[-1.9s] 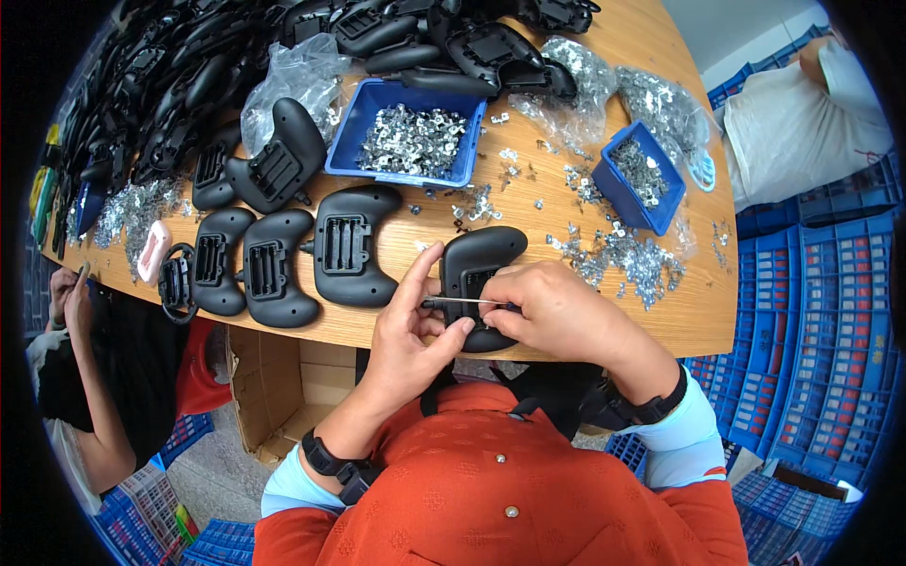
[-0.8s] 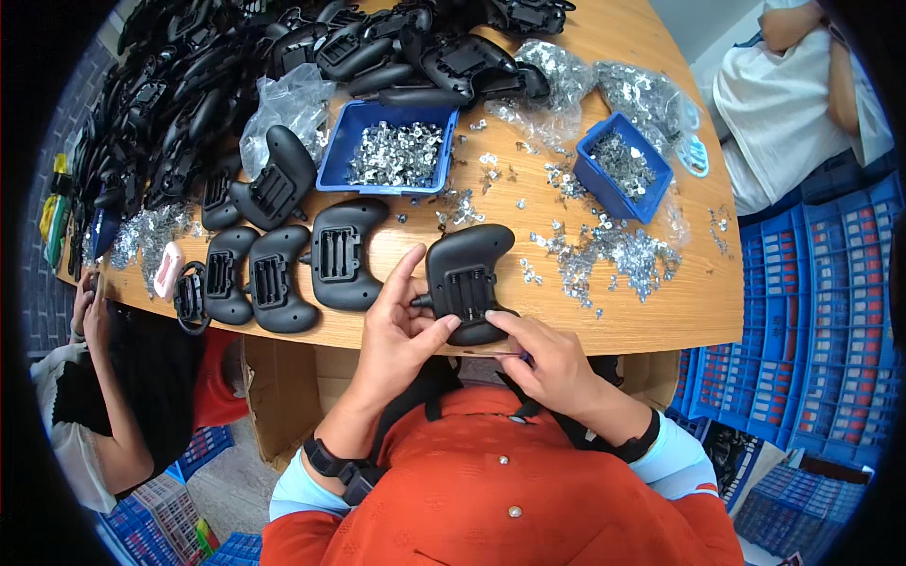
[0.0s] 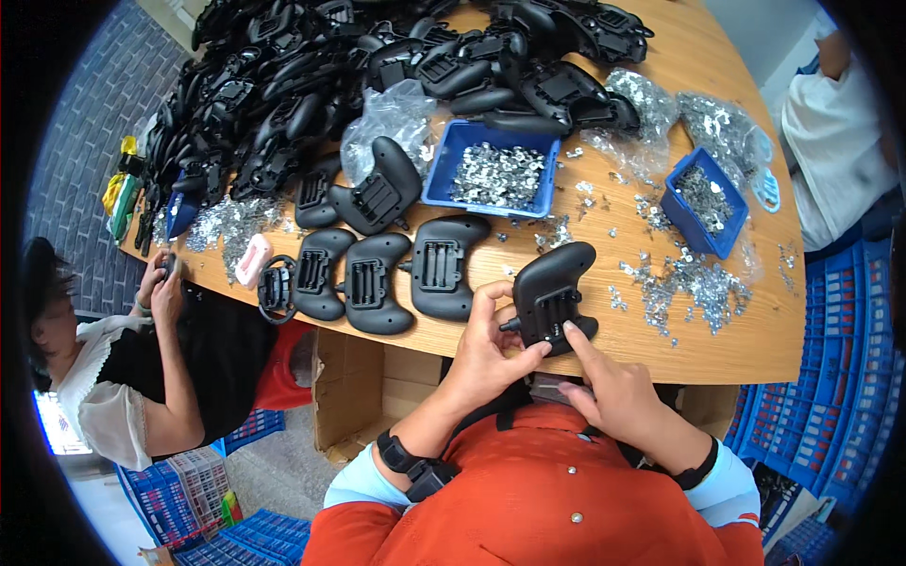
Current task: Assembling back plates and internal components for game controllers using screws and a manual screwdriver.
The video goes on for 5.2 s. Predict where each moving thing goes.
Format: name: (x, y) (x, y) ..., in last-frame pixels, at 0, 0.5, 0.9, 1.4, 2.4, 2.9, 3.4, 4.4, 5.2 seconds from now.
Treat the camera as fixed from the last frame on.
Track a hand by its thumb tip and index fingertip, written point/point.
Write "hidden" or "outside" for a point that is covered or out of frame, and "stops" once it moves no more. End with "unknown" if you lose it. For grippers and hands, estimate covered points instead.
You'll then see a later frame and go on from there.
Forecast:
black controller back plate: (549, 299) (548, 315) (548, 325) (549, 326) (551, 329) (548, 328) (544, 384) (548, 395) (531, 320)
small blue-handled screwdriver: (563, 382) (633, 358) (626, 328) (598, 339) (586, 345) (591, 344) hidden hidden (626, 374)
left hand: (545, 348)/(517, 288) (541, 360)/(523, 302) (541, 361)/(520, 315) (544, 359)/(523, 313) (534, 356)/(515, 299) (534, 356)/(513, 301) (540, 389)/(515, 364) (533, 389)/(517, 377) (535, 356)/(512, 309)
right hand: (572, 387)/(571, 332) (604, 363)/(610, 330) (600, 347)/(595, 323) (561, 367)/(564, 345) (562, 371)/(560, 354) (559, 368)/(567, 356) (563, 385)/(561, 357) (572, 386)/(554, 368) (591, 376)/(603, 332)

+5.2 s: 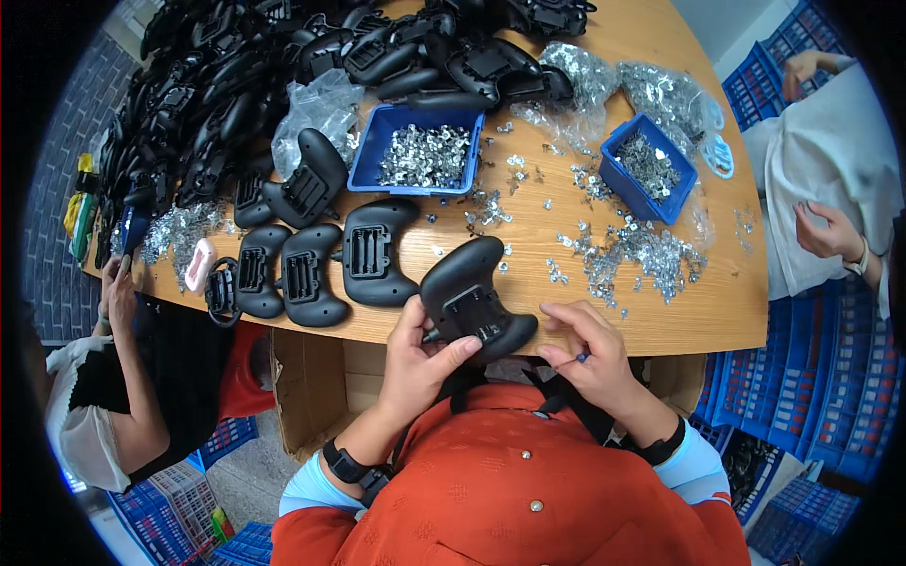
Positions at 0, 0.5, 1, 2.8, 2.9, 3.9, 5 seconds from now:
black controller back plate: (471, 301) (496, 318) (500, 313) (497, 312) (496, 311) (360, 327) (244, 316)
small blue-handled screwdriver: (578, 351) (575, 348) (573, 338) (569, 339) (567, 338) (534, 349) (535, 325)
left hand: (478, 338)/(452, 291) (474, 324)/(471, 287) (478, 328)/(470, 280) (477, 318)/(467, 278) (476, 319)/(465, 278) (363, 360)/(333, 312) (244, 340)/(235, 315)
right hand: (541, 355)/(549, 309) (541, 354)/(535, 328) (543, 346)/(541, 323) (538, 348)/(540, 329) (538, 349)/(540, 329) (503, 359)/(496, 336) (510, 330)/(507, 317)

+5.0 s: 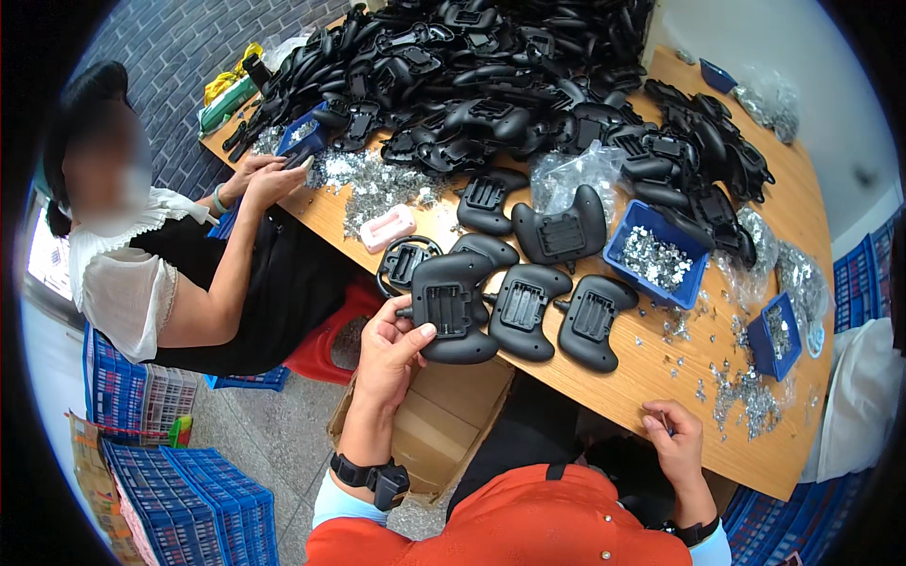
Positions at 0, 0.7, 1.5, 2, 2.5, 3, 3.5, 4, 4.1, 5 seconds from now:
black controller back plate: (450, 307) (470, 355) (467, 357) (513, 368) (484, 386) (440, 429) (464, 415) stops
small blue-handled screwdriver: (667, 424) (622, 434) (538, 401) (570, 401) (605, 401) (604, 403) (604, 405) (688, 390) (681, 379) (672, 409)
black controller back plate: (525, 310) (525, 310) (526, 330) (536, 322) (501, 367) (445, 419) hidden hidden hidden hidden
black controller back plate: (561, 231) (561, 231) (561, 231) (561, 231) (561, 231) (561, 231) (575, 234) (596, 333) (618, 406) (646, 403)
left hand: (430, 327)/(421, 297) (450, 365)/(448, 342) (447, 370)/(442, 349) (494, 376)/(492, 359) (474, 408)/(468, 385) (428, 431)/(416, 409) (543, 275)/(548, 224) (542, 357)/(591, 302) (550, 412)/(610, 377) (600, 403)/(601, 357)
right hand: (647, 422)/(648, 411) (621, 420)/(624, 407) (548, 397)/(541, 356) (567, 404)/(551, 375) (609, 395)/(615, 358) (609, 396)/(614, 362) (611, 396)/(617, 363) (678, 384)/(684, 369) (677, 379)/(684, 367) (643, 422)/(638, 411)

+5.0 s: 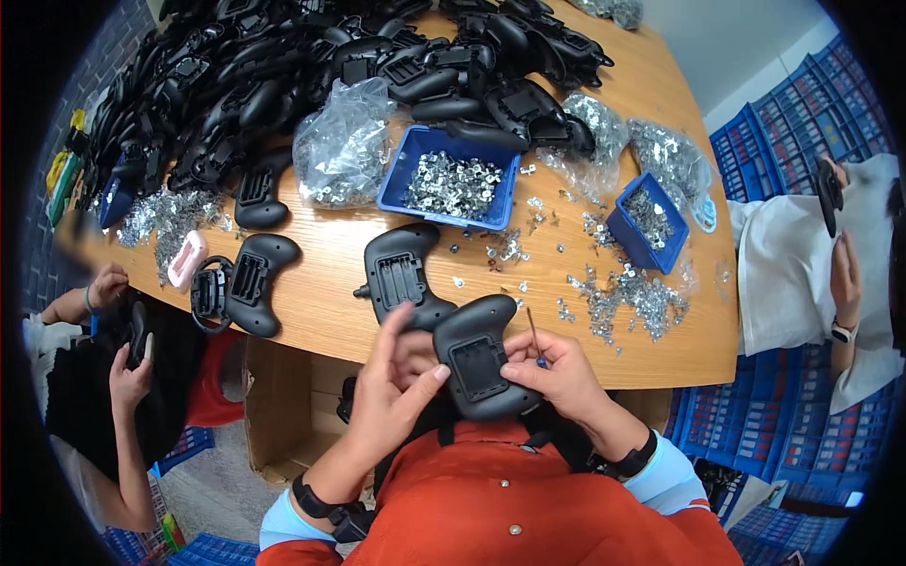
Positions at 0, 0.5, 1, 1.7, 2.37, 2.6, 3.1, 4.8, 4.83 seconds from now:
small blue-handled screwdriver: (537, 344) (550, 322) (493, 242) (554, 350) (549, 345) (542, 333) (542, 347) (551, 320) (546, 314)
black controller back plate: (478, 361) (491, 327) (492, 327) (475, 354) (472, 363) (478, 370) (489, 363) (467, 361) (462, 360)
left hand: (437, 369)/(419, 316) outside (483, 424)/(502, 381) (458, 415)/(465, 372) (448, 390)/(416, 364) (459, 383)/(434, 345) (481, 373)/(464, 341) (449, 379)/(432, 329) (446, 378)/(429, 329)
right hand: (503, 371)/(497, 357) (528, 320)/(542, 303) (506, 259)/(514, 255) (547, 348)/(549, 336) (533, 352)/(539, 344) (526, 349)/(531, 342) (530, 341)/(533, 337) (544, 323)/(549, 315) (541, 317)/(545, 308)

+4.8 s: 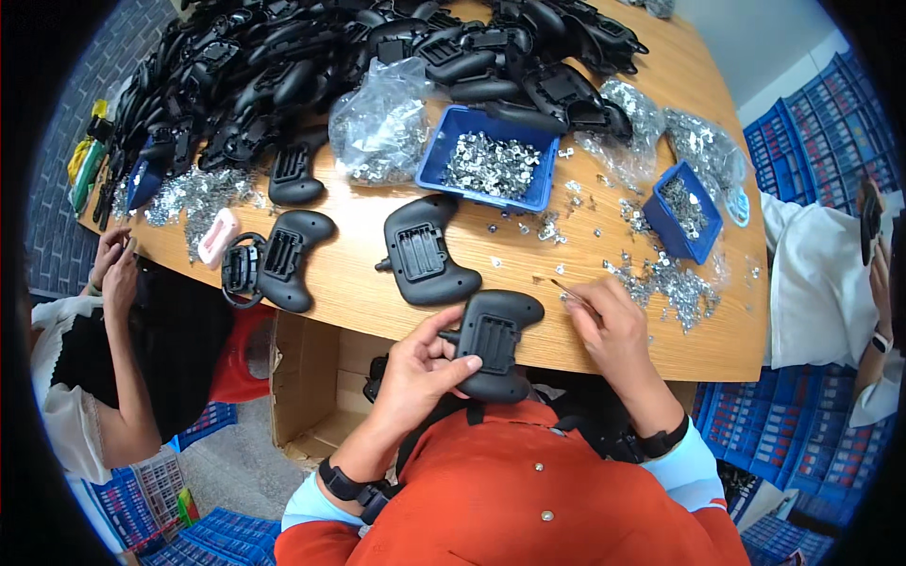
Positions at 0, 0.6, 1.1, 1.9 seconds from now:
small blue-handled screwdriver: (579, 300) (501, 283) (567, 291) (552, 276)
black controller back plate: (494, 342) (465, 366) (481, 366) (498, 345)
left hand: (477, 360)/(462, 310) (450, 380)/(439, 331) (458, 379)/(449, 327) (482, 359)/(467, 307)
right hand: (574, 303)/(579, 294) (525, 284)/(523, 279) (567, 297)/(570, 286) (529, 299)/(528, 297)

